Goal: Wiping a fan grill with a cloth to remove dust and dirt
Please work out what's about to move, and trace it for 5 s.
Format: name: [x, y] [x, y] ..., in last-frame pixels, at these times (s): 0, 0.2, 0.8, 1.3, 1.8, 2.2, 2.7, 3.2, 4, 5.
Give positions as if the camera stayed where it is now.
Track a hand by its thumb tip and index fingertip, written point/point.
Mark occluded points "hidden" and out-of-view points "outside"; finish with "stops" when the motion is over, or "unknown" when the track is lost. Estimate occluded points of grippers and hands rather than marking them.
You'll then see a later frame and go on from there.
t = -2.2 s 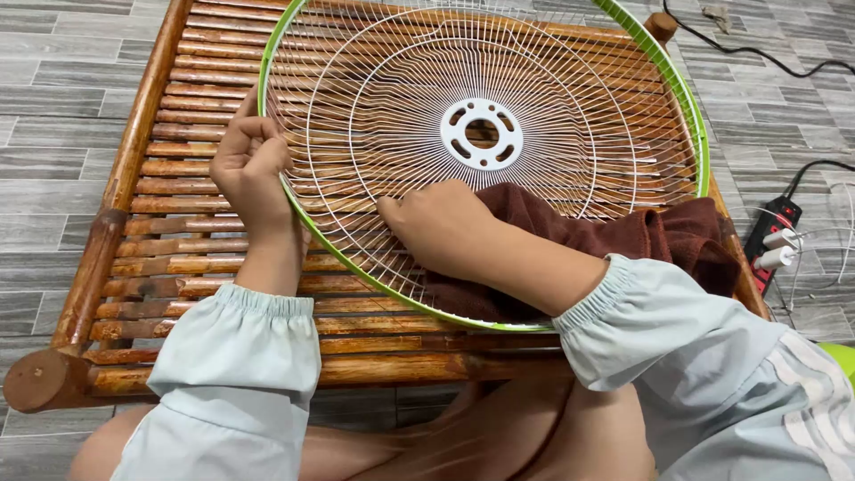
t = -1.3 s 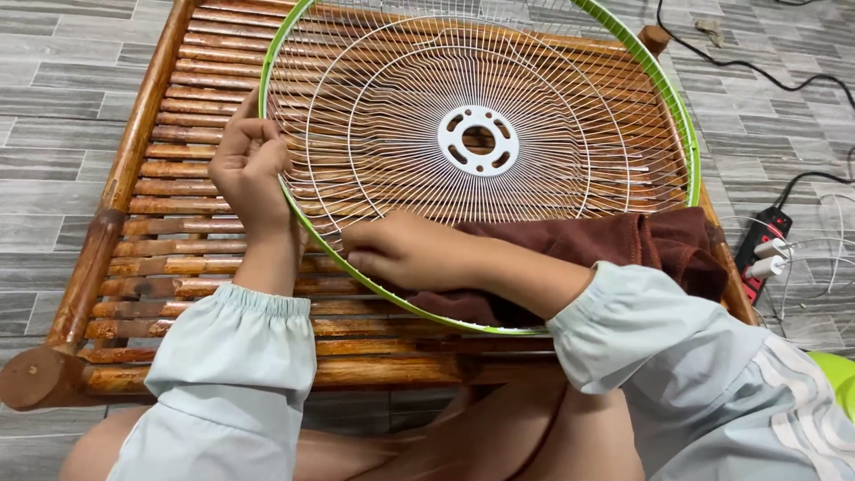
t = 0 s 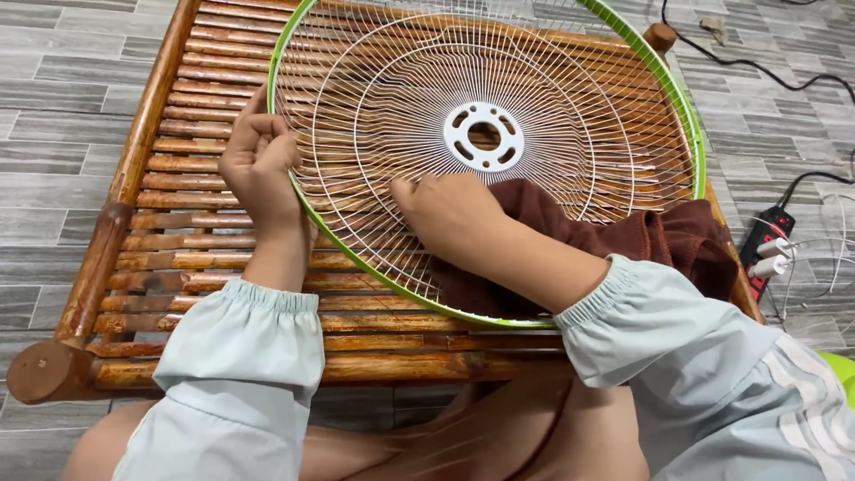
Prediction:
right hand: [412, 198]/[422, 195] [394, 238]/[402, 235] [384, 242]/[396, 234] [367, 244]/[380, 260] [399, 273]/[411, 283] [418, 289]/[431, 294] [408, 286]/[403, 293] [404, 228]/[420, 193] [405, 252]/[419, 242] [402, 264]/[397, 259]

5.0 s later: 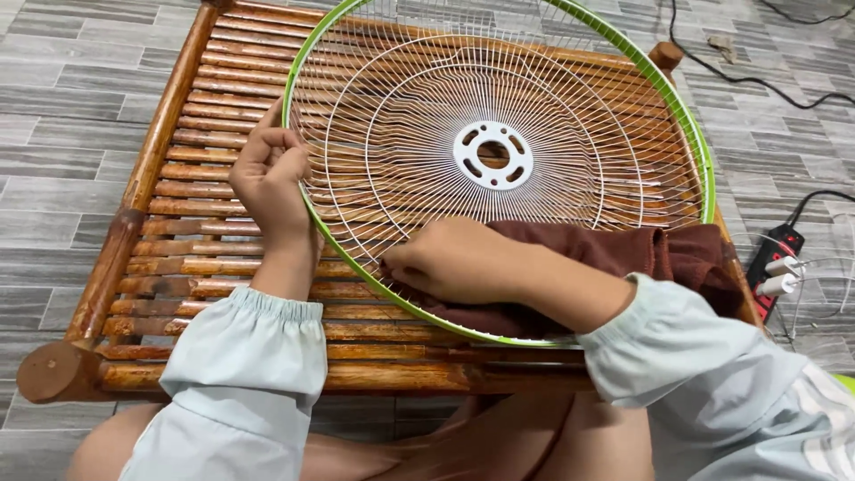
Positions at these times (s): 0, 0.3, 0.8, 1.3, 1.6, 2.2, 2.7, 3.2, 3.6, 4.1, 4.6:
right hand: [409, 274]/[403, 269] [402, 279]/[396, 277] [417, 256]/[418, 250] [396, 289]/[401, 301] [403, 283]/[400, 278] [386, 280]/[383, 292] [430, 235]/[429, 233] [418, 253]/[417, 251] [401, 278]/[386, 267] [394, 287]/[381, 281] [402, 285]/[386, 276]

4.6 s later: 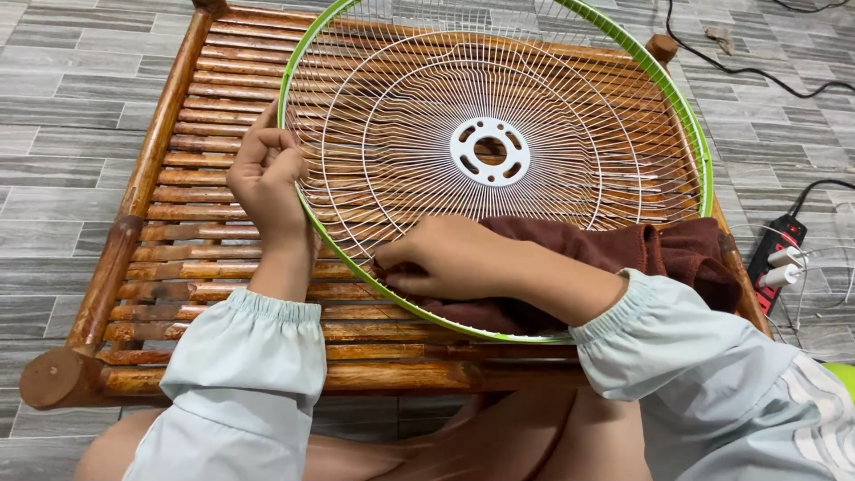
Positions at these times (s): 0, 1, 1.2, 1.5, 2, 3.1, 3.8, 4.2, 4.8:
dark brown cloth: [590, 250] [548, 285] [548, 281] [547, 285] [535, 279] [538, 288] [603, 242] [538, 297] [571, 254]
left hand: [302, 167]/[298, 158] [300, 164]/[297, 158] [301, 164]/[297, 159] [269, 141]/[273, 116] [78, 351]/[74, 322] [291, 103]/[255, 73] [321, 178]/[277, 102] [311, 166]/[277, 92] [295, 165]/[275, 111]
right hand: [400, 281]/[384, 273] [419, 264]/[407, 263] [421, 259]/[414, 257] [416, 261]/[414, 259] [417, 259]/[420, 257] [415, 256]/[409, 249] [430, 215]/[415, 197] [449, 253]/[429, 236] [370, 278]/[367, 286]

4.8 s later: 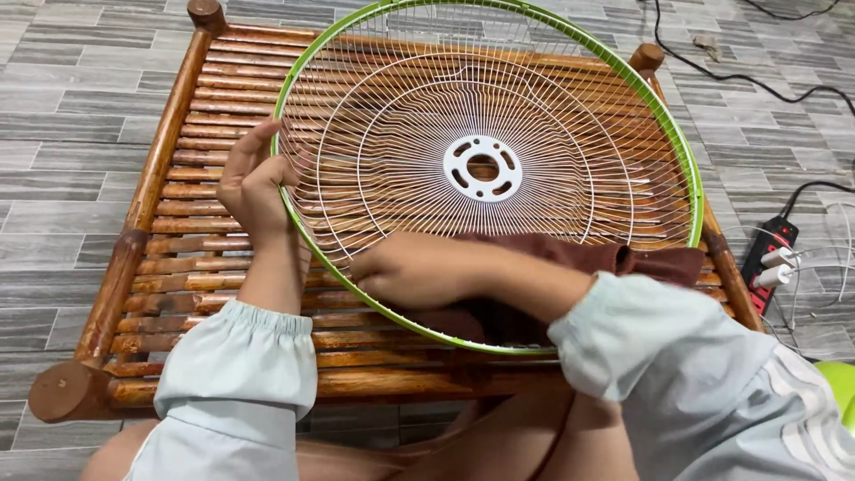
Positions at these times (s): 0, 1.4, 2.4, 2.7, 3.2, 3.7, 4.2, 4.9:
left hand: [290, 178]/[270, 126] [283, 175]/[265, 160] [281, 177]/[264, 159] [282, 176]/[264, 162] [286, 178]/[265, 160] [291, 176]/[273, 162] [288, 173]/[272, 159] [287, 179]/[269, 165]
right hand: [365, 289]/[362, 297] [365, 294]/[355, 306] [366, 295]/[369, 302] [355, 283]/[359, 296] [355, 284]/[357, 288] [374, 298]/[377, 298] [383, 291]/[386, 288] [407, 272]/[417, 273]

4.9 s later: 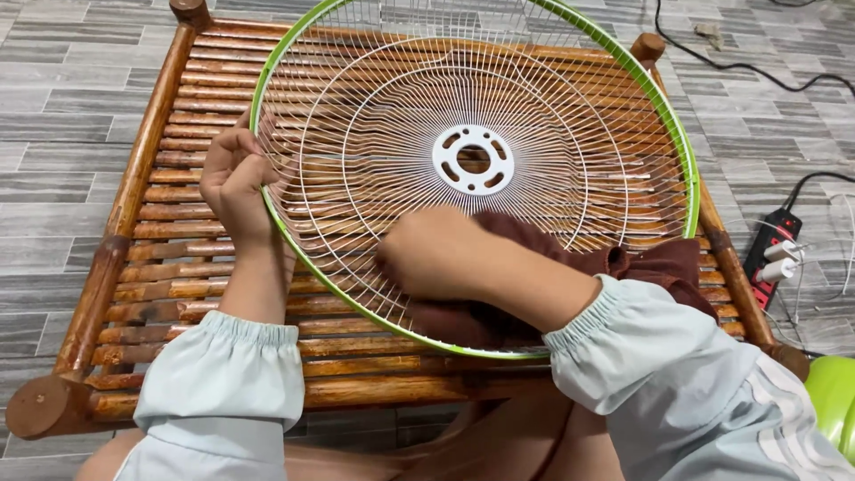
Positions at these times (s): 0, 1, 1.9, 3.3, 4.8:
dark brown cloth: [568, 263] [560, 258] [556, 255] [549, 245] [555, 254]
right hand: [397, 269]/[407, 270] [367, 267]/[373, 265] [357, 284]/[356, 281] [369, 288]/[369, 305] [364, 296]/[357, 305]

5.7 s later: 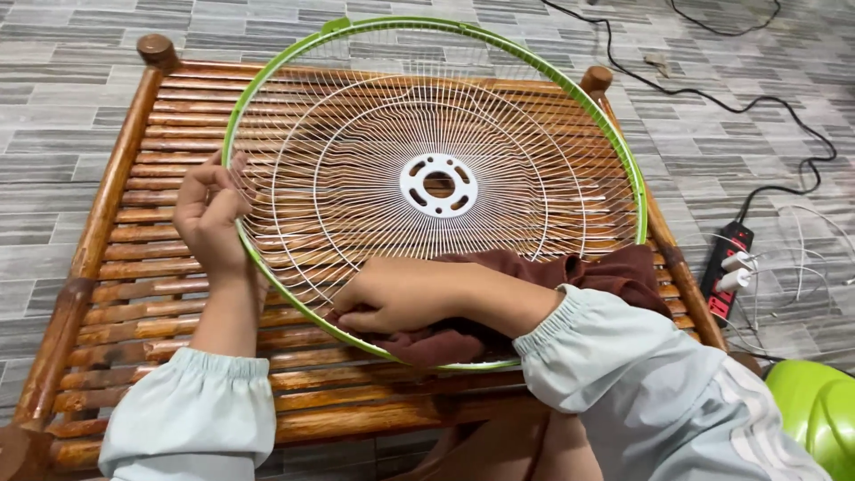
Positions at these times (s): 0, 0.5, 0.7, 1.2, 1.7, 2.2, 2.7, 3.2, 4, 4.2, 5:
right hand: [349, 329]/[351, 333] [348, 326]/[352, 326] [388, 268]/[397, 266] [385, 267]/[387, 264] [357, 316]/[368, 313] [345, 323]/[341, 334] [349, 333]/[350, 340] [372, 262]/[382, 269] [388, 320]/[388, 317] [391, 333]/[392, 351] [378, 344]/[382, 348]

